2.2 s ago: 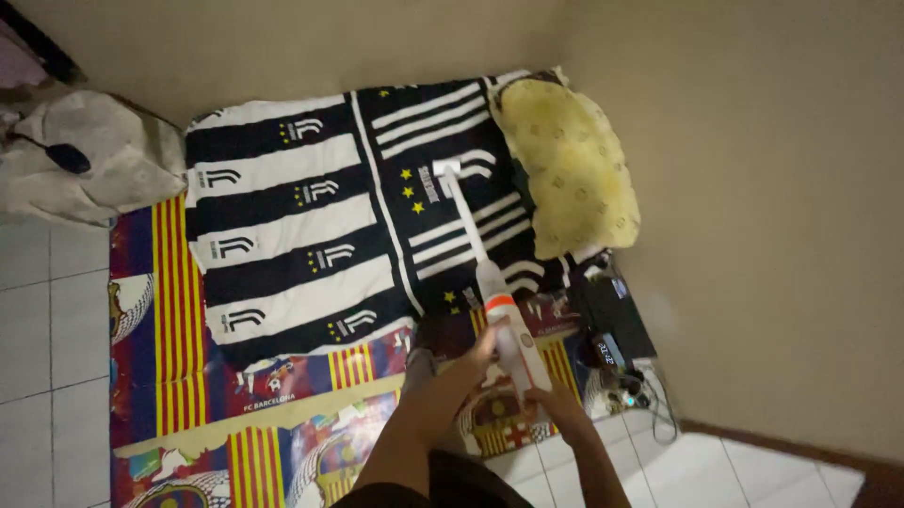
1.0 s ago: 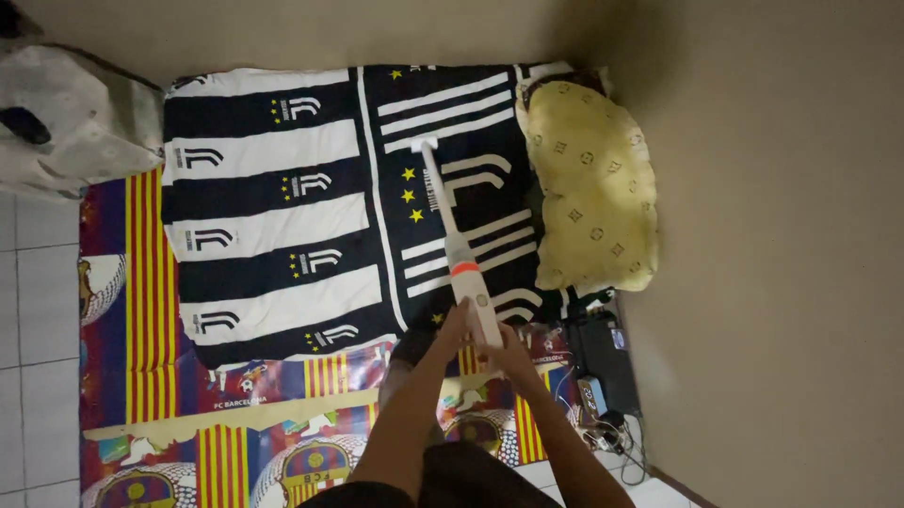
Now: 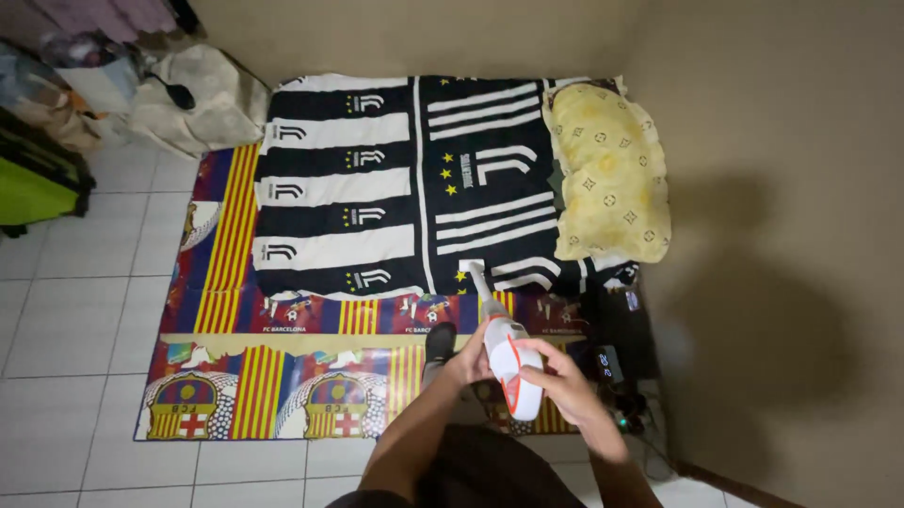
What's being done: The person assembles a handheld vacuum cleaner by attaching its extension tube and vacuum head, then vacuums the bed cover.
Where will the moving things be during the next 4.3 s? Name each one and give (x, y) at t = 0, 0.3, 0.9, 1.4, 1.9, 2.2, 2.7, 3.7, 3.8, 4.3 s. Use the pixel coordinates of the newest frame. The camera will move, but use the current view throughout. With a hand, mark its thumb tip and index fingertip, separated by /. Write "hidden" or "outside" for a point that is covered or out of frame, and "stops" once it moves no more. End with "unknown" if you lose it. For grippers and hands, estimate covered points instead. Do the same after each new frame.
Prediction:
white handheld stick vacuum with orange ring: (499, 322) (480, 258) (431, 127) (433, 129) (425, 163) (429, 208) (435, 296) (294, 340) (293, 329) (329, 293)
left hand: (486, 316)/(516, 332) (475, 261)/(500, 275) (432, 146)/(443, 153) (430, 152)/(433, 161) (414, 193)/(437, 189) (421, 226)/(447, 226) (418, 302)/(449, 306) (314, 339)/(341, 341) (312, 331)/(339, 330) (346, 296)/(346, 292)
right hand: (521, 372)/(514, 347) (504, 335)/(507, 294) (444, 196)/(445, 189) (439, 185)/(443, 182) (435, 212)/(442, 202) (443, 259)/(448, 226) (442, 359)/(432, 324) (324, 447)/(327, 398) (323, 426)/(329, 387) (383, 334)/(379, 323)

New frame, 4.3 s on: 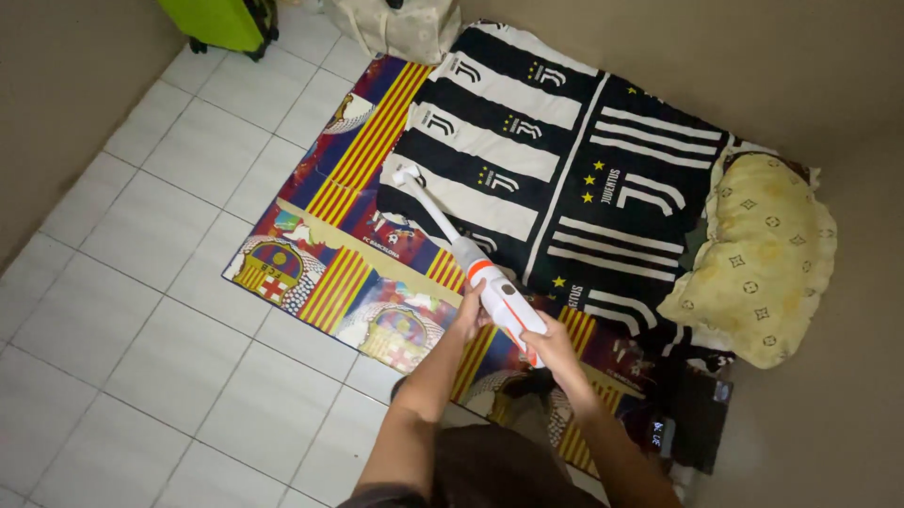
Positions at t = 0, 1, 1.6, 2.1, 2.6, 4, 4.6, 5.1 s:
white handheld stick vacuum with orange ring: (476, 265) (682, 305) (604, 199) (563, 102) (544, 87) (582, 253) (577, 258) (558, 131)
left hand: (485, 274)/(480, 268) (677, 304)/(701, 324) (596, 193)/(612, 207) (553, 109)/(567, 118) (537, 96)/(530, 125) (565, 245)/(588, 256) (559, 257)/(576, 264) (555, 170)/(549, 167)
right hand: (520, 331)/(517, 317) (776, 379)/(764, 352) (676, 280)/(664, 258) (602, 162)/(604, 155) (573, 122)/(574, 114) (640, 327)/(635, 317) (636, 335)/(628, 319) (590, 185)/(585, 178)

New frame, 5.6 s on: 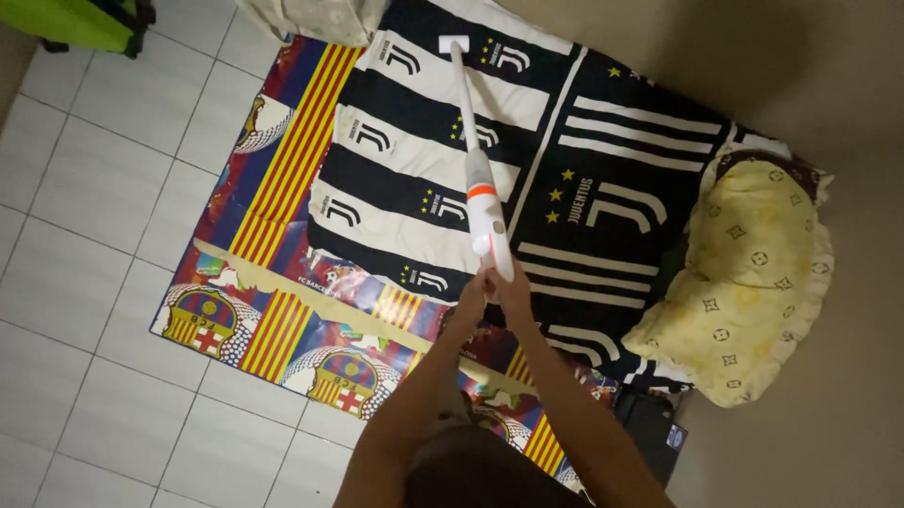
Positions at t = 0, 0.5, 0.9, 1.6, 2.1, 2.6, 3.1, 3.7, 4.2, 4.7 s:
white handheld stick vacuum with orange ring: (480, 188) (449, 277) (398, 409) outside outside (413, 438) (504, 379) (438, 321) (180, 233) (39, 227)
left hand: (483, 268)/(498, 278) (462, 355)/(466, 351) (395, 485)/(397, 472) outside outside (336, 469)/(338, 457) (450, 395)/(439, 390) (361, 312)/(361, 315) (41, 191)/(45, 208) outside
right hand: (491, 268)/(495, 255) (458, 366)/(455, 343) (411, 484)/(401, 476) outside outside (372, 447)/(382, 435) (465, 386)/(483, 377) (392, 335)/(410, 313) (115, 246)/(134, 215) outside

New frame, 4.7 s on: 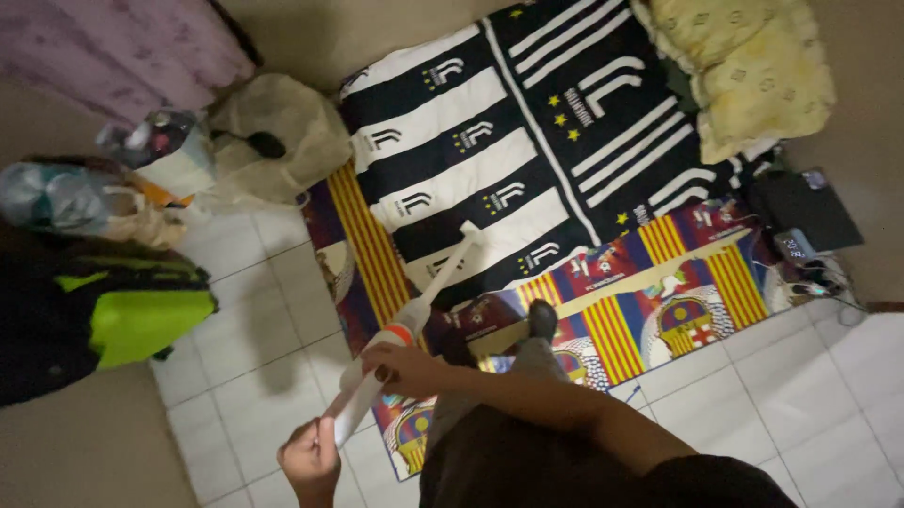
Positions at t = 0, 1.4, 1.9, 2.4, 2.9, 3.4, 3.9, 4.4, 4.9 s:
white handheld stick vacuum with orange ring: (400, 333) (671, 115) (548, 161) (392, 229) (337, 299) (371, 323) (400, 247) (404, 168) (445, 205)
left hand: (326, 415)/(329, 419) (625, 137)/(618, 154) (486, 185)/(479, 202) (302, 274)/(308, 280) (252, 381)/(262, 395) (336, 421)/(333, 424) (404, 344)/(407, 327) (446, 254)/(446, 245) (480, 283)/(485, 282)
right hand: (384, 391)/(364, 365) (628, 156)/(658, 131) (515, 193)/(537, 167) (361, 269)/(378, 239) (319, 358)/(327, 316) (347, 404)/(340, 396) (399, 315)/(394, 303) (433, 224)/(425, 222) (485, 256)/(481, 262)

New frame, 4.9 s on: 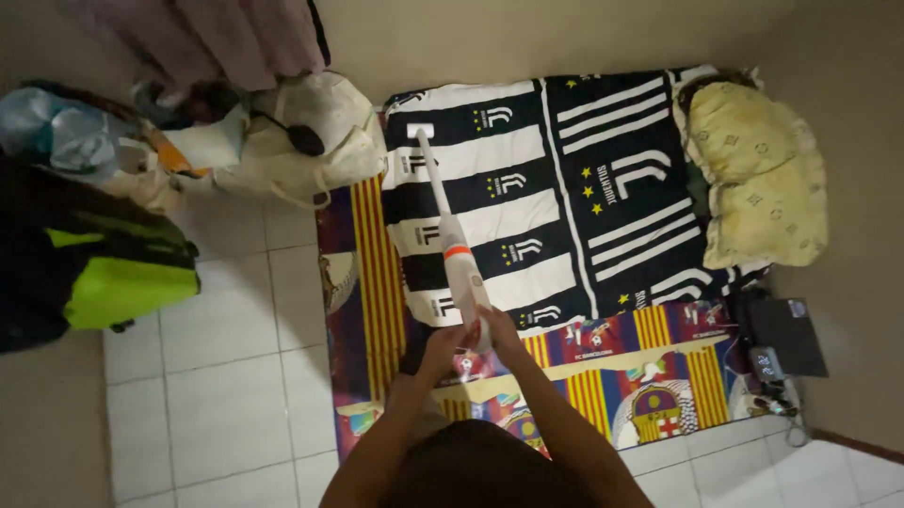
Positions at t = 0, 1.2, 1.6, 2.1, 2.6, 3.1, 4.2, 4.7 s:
white handheld stick vacuum with orange ring: (456, 250) (478, 458) outside outside outside (579, 399) (401, 387) (240, 425)
left hand: (470, 332)/(474, 331) outside/(507, 491) outside outside outside (526, 459)/(532, 438) (332, 447)/(341, 413) (118, 467)/(121, 475)
right hand: (481, 308)/(475, 311) outside/(498, 475) outside outside outside (543, 442)/(539, 441) (354, 419)/(359, 417) (154, 474)/(159, 469)

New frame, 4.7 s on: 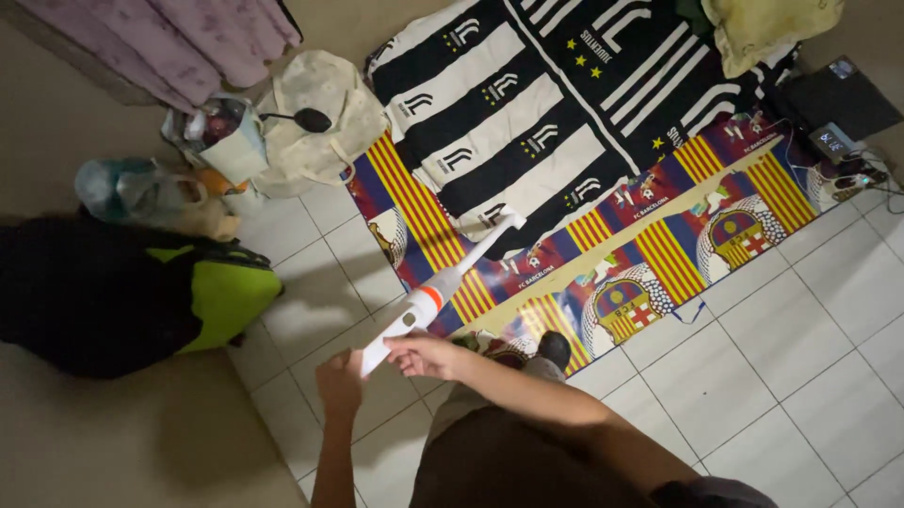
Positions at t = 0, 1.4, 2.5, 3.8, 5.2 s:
white handheld stick vacuum with orange ring: (432, 295) (708, 43) (559, 142) (484, 159) (691, 264)
left hand: (357, 350)/(359, 362) (683, 88)/(668, 91) (507, 178)/(505, 182) (478, 232)/(474, 219) (672, 260)/(685, 283)
right hand: (389, 342)/(387, 344) (691, 74)/(678, 80) (545, 162)/(536, 180) (481, 199)/(473, 205) (783, 340)/(764, 314)

